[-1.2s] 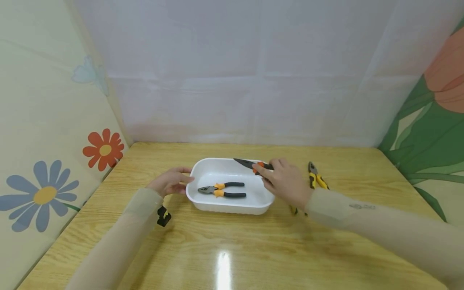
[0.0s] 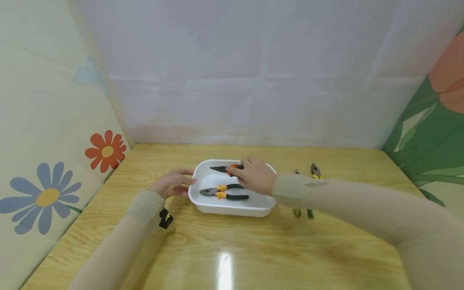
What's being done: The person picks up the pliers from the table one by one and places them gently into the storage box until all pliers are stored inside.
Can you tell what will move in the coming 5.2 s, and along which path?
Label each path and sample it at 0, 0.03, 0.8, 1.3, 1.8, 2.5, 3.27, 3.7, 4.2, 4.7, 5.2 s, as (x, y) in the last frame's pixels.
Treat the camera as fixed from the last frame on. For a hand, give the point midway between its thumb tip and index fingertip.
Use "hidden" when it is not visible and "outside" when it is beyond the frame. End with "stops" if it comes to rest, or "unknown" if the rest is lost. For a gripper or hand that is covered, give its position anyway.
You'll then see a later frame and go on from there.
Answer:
red and black needle-nose pliers: (232, 170) (231, 170) (226, 172) (226, 175) (228, 179) (233, 182) stops
right hand: (235, 176) (235, 176) (228, 177) (228, 180) (231, 186) (236, 179) (269, 175) (282, 177) (296, 179) (309, 178) (321, 175)

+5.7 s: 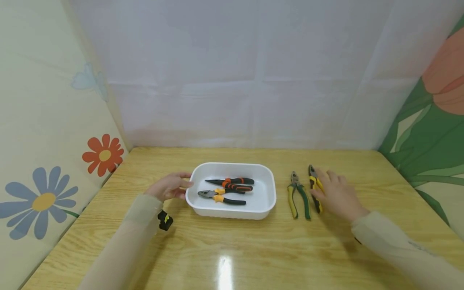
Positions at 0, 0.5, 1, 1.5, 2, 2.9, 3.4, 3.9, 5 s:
right hand: (318, 180) (320, 187) (320, 191) (321, 190) (321, 190) (326, 187) (328, 186) (324, 182) (325, 183)

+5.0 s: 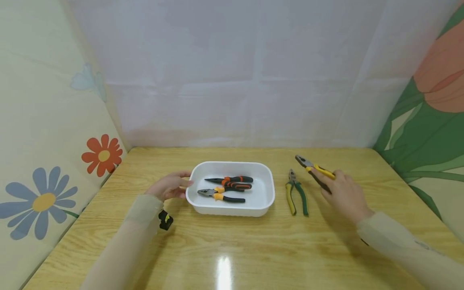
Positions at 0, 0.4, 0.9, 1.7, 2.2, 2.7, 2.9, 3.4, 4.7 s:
yellow and black pliers: (316, 172) (310, 172) (299, 174) (285, 173) (277, 172) (270, 173) (265, 175) (258, 175) (235, 180)
right hand: (322, 180) (317, 181) (306, 184) (296, 184) (288, 183) (280, 184) (274, 184) (266, 185) (243, 189)

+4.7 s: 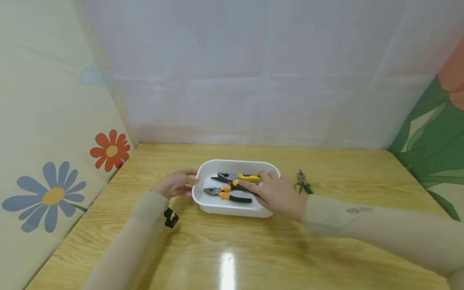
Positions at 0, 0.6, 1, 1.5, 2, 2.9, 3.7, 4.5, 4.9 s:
yellow and black pliers: (241, 180) (236, 181) (234, 182) (228, 188) (226, 190) (225, 194) (231, 199) stops
right hand: (250, 190) (244, 192) (241, 191) (237, 194) (233, 197) (236, 201) (242, 201) (256, 189) (268, 183)

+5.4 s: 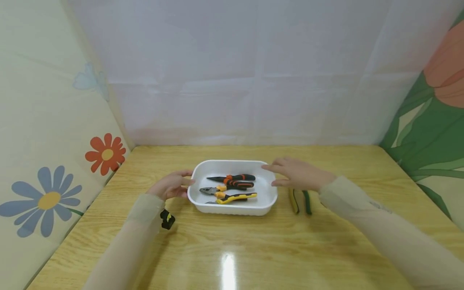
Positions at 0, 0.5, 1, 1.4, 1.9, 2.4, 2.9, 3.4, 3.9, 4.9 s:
right hand: (272, 177) (282, 176) (291, 177) (295, 179) (299, 180) (299, 183) (297, 186) (295, 190) (294, 193) (300, 192)

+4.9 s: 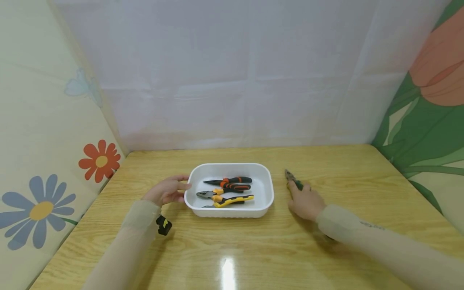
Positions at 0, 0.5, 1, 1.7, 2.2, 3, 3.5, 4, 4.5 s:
green and yellow pliers: (297, 185) (298, 184) (299, 178) (299, 174) (297, 172) (288, 170) (280, 170) (270, 169) (262, 170)
right hand: (296, 192) (296, 190) (300, 186) (302, 183) (301, 183) (293, 180) (285, 178) (276, 178) (268, 177)

